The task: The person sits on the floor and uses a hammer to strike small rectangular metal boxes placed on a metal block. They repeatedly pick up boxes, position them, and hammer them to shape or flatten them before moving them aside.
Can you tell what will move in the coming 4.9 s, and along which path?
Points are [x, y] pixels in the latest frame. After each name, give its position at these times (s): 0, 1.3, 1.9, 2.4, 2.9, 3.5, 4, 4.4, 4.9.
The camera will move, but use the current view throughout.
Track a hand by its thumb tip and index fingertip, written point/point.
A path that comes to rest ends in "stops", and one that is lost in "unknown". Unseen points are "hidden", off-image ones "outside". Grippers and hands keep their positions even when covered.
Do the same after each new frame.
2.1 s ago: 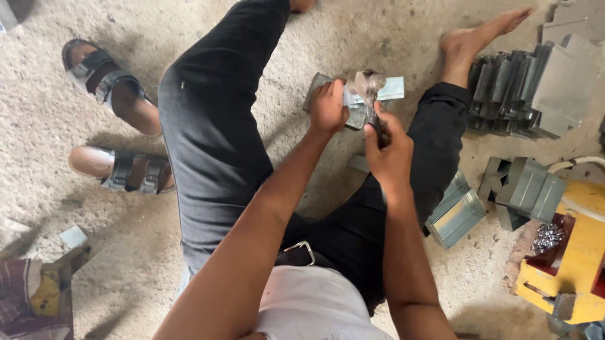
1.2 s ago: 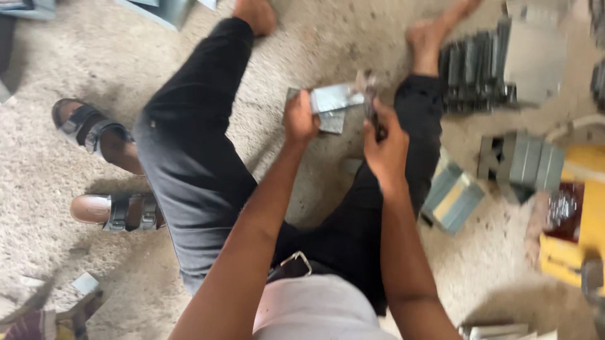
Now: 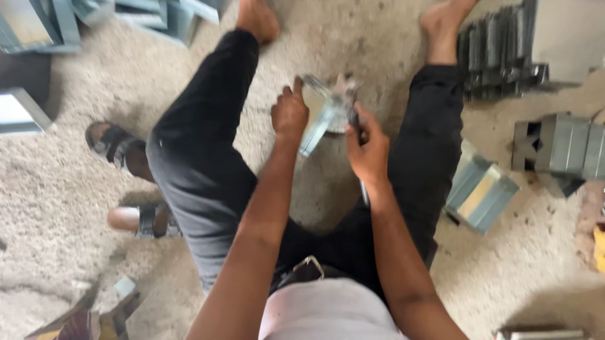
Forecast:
ball-peen hammer: [356, 125] [450, 193] [330, 123] [397, 115] [366, 139] [363, 138] [375, 119] [370, 131] [368, 128]
shallow rectangular sheet-metal box: [316, 113] [327, 94] [329, 90] [319, 101] [320, 98] [317, 103] [327, 102] [318, 120] [316, 114]
left hand: [294, 103]/[295, 77] [301, 106]/[300, 94] [303, 96]/[307, 86] [337, 84]/[324, 96] [342, 88]/[324, 91] [299, 85]/[296, 65] [310, 98]/[301, 64] [300, 110]/[296, 76] [300, 106]/[297, 77]
right hand: [350, 129]/[359, 109] [406, 202]/[419, 185] [328, 134]/[335, 110] [383, 138]/[416, 112] [361, 129]/[375, 115] [360, 128]/[379, 108] [367, 118]/[385, 100] [357, 131]/[373, 110] [362, 128]/[375, 109]

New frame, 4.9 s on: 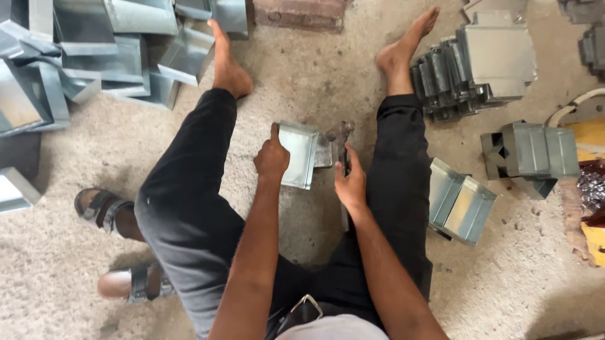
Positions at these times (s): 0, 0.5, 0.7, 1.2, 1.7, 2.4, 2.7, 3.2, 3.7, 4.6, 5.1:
ball-peen hammer: [344, 162] [336, 166] [346, 160] [346, 161] [336, 166] [308, 170] [309, 170] [310, 167] [320, 159] [315, 157] [309, 166]
shallow rectangular sheet-metal box: [296, 155] [293, 155] [293, 154] [293, 151] [296, 127] [310, 118] [309, 121] [310, 117] [308, 119] [304, 113] [307, 114]
left hand: [280, 149]/[274, 124] [278, 147]/[272, 121] [275, 149]/[272, 128] [281, 134]/[262, 111] [293, 117]/[299, 93] [325, 120]/[328, 106] [325, 120]/[328, 106] [324, 120]/[329, 104] [322, 120]/[326, 103] [319, 120]/[320, 100] [323, 119]/[321, 94]
right hand: [339, 164]/[348, 145] [332, 159]/[339, 140] [340, 163]/[348, 146] [341, 164]/[349, 147] [329, 169]/[345, 148] [305, 177]/[306, 159] [304, 175]/[306, 159] [308, 177]/[308, 162] [317, 166]/[319, 152] [309, 163]/[309, 147] [305, 173]/[304, 159]

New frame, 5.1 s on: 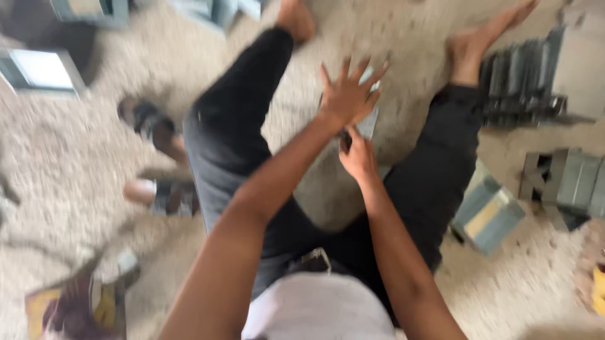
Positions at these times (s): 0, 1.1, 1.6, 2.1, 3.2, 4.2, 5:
ball-peen hammer: [345, 140] [370, 145] [373, 145] [373, 143] [380, 155] [390, 119] [413, 121]
shallow rectangular sheet-metal box: [365, 83] [338, 93] [334, 90] outside hidden hidden hidden
shallow rectangular sheet-metal box: [474, 196] [474, 196] [474, 196] [474, 196] [469, 200] [327, 122] [365, 85]
left hand: [380, 92]/[385, 66] [342, 63]/[344, 57] [322, 87]/[312, 47] outside [308, 80]/[307, 73] [319, 103]/[330, 88] [340, 94]/[342, 73]
right hand: [342, 145]/[345, 130] [370, 142]/[381, 129] [371, 141]/[380, 129] [369, 137]/[378, 123] [473, 171]/[476, 171] [383, 127]/[394, 111] [402, 127]/[431, 100]

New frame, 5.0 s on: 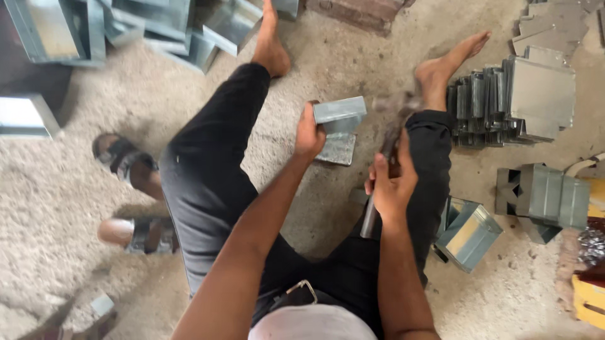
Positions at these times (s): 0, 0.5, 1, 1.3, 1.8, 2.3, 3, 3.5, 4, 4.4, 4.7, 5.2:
ball-peen hammer: [388, 151] [354, 156] [362, 153] [428, 157] [366, 148] [382, 157] [362, 139] [369, 139] [375, 155] [368, 149] [362, 169] [371, 164]
shallow rectangular sheet-metal box: [339, 115] [345, 120] [344, 117] [307, 127] [311, 133] [312, 130] [351, 122] [350, 116] [317, 133] [315, 133] [312, 132] [312, 127]
left hand: [316, 124]/[318, 104] [321, 131]/[325, 115] [322, 128]/[324, 111] [325, 125]/[326, 114] [328, 124]/[327, 118] [327, 121]/[330, 112] [335, 133]/[329, 114] [336, 131]/[331, 113] [331, 129]/[333, 120] [329, 128]/[331, 119] [328, 126]/[324, 109] [327, 155]/[321, 146]
right hand: [378, 157]/[403, 132] [348, 168]/[361, 143] [356, 166]/[368, 141] [414, 178]/[447, 152] [362, 154]/[373, 130] [373, 163]/[388, 139] [352, 152]/[362, 126] [362, 151]/[372, 124] [373, 157]/[387, 135] [365, 157]/[377, 137] [357, 170]/[367, 152] [363, 165]/[382, 148]

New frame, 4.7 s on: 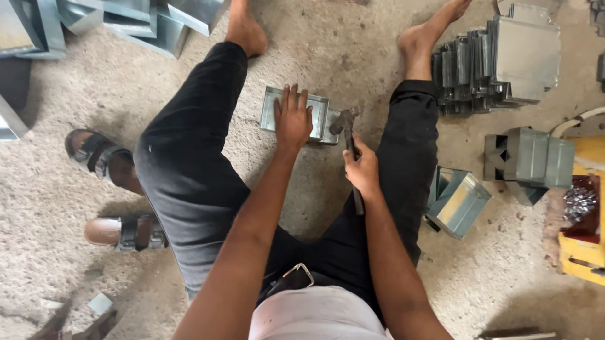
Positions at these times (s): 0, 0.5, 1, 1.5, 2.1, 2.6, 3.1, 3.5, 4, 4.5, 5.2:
ball-peen hammer: [351, 149] [357, 142] [338, 154] [415, 154] [348, 142] [357, 157] [321, 143] [361, 140] [364, 156] [358, 157] [331, 152]
shallow rectangular sheet-metal box: [294, 114] [294, 109] [295, 105] [293, 123] [294, 124] [292, 110] [326, 103] [316, 106] [292, 112] [292, 128] [335, 111]
left hand: [312, 107]/[307, 90] [314, 137]/[307, 128] [312, 132]/[307, 125] [317, 103]/[307, 111] [318, 105]/[309, 114] [310, 82]/[303, 100] [296, 96]/[301, 111] [285, 97]/[291, 105] [317, 120]/[309, 125] [278, 106]/[277, 99] [314, 124]/[310, 108]
right hand: [345, 150]/[354, 131] [348, 145]/[365, 125] [333, 154]/[343, 133] [389, 162]/[426, 144] [346, 155]/[349, 126] [345, 162]/[369, 133] [315, 156]/[320, 130] [353, 145]/[367, 124] [358, 152]/[374, 134] [348, 157]/[362, 136] [328, 166]/[337, 140]

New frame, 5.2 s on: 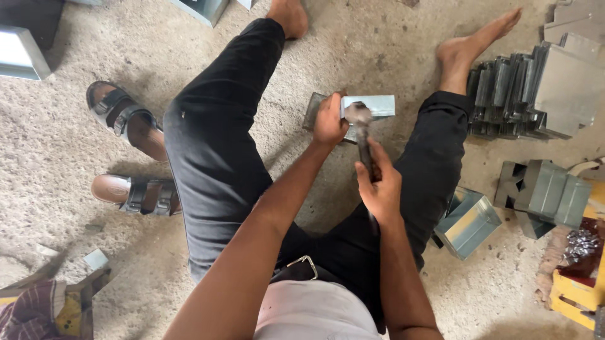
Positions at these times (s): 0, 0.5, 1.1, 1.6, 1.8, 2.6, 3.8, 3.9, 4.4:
ball-peen hammer: [364, 149] [383, 145] [381, 137] [404, 129] [392, 138] [393, 156] [381, 143] [387, 147] [396, 131]
shallow rectangular sheet-metal box: [367, 108] [362, 104] [363, 99] [328, 109] [328, 112] [322, 113] [322, 128] [324, 119] [330, 115]
left hand: [343, 117]/[343, 100] [342, 117]/[341, 101] [343, 116]/[341, 99] [347, 106]/[346, 99] [344, 105]/[343, 98] [317, 101]/[286, 81] [331, 112]/[347, 104] [338, 114]/[352, 102] [346, 109]/[347, 102]
right hand: [357, 163]/[372, 138] [372, 161]/[392, 139] [373, 158]/[390, 134] [393, 142]/[416, 120] [382, 141]/[397, 121] [389, 155]/[400, 141] [372, 145]/[388, 128] [377, 152]/[396, 134] [386, 137]/[402, 117]

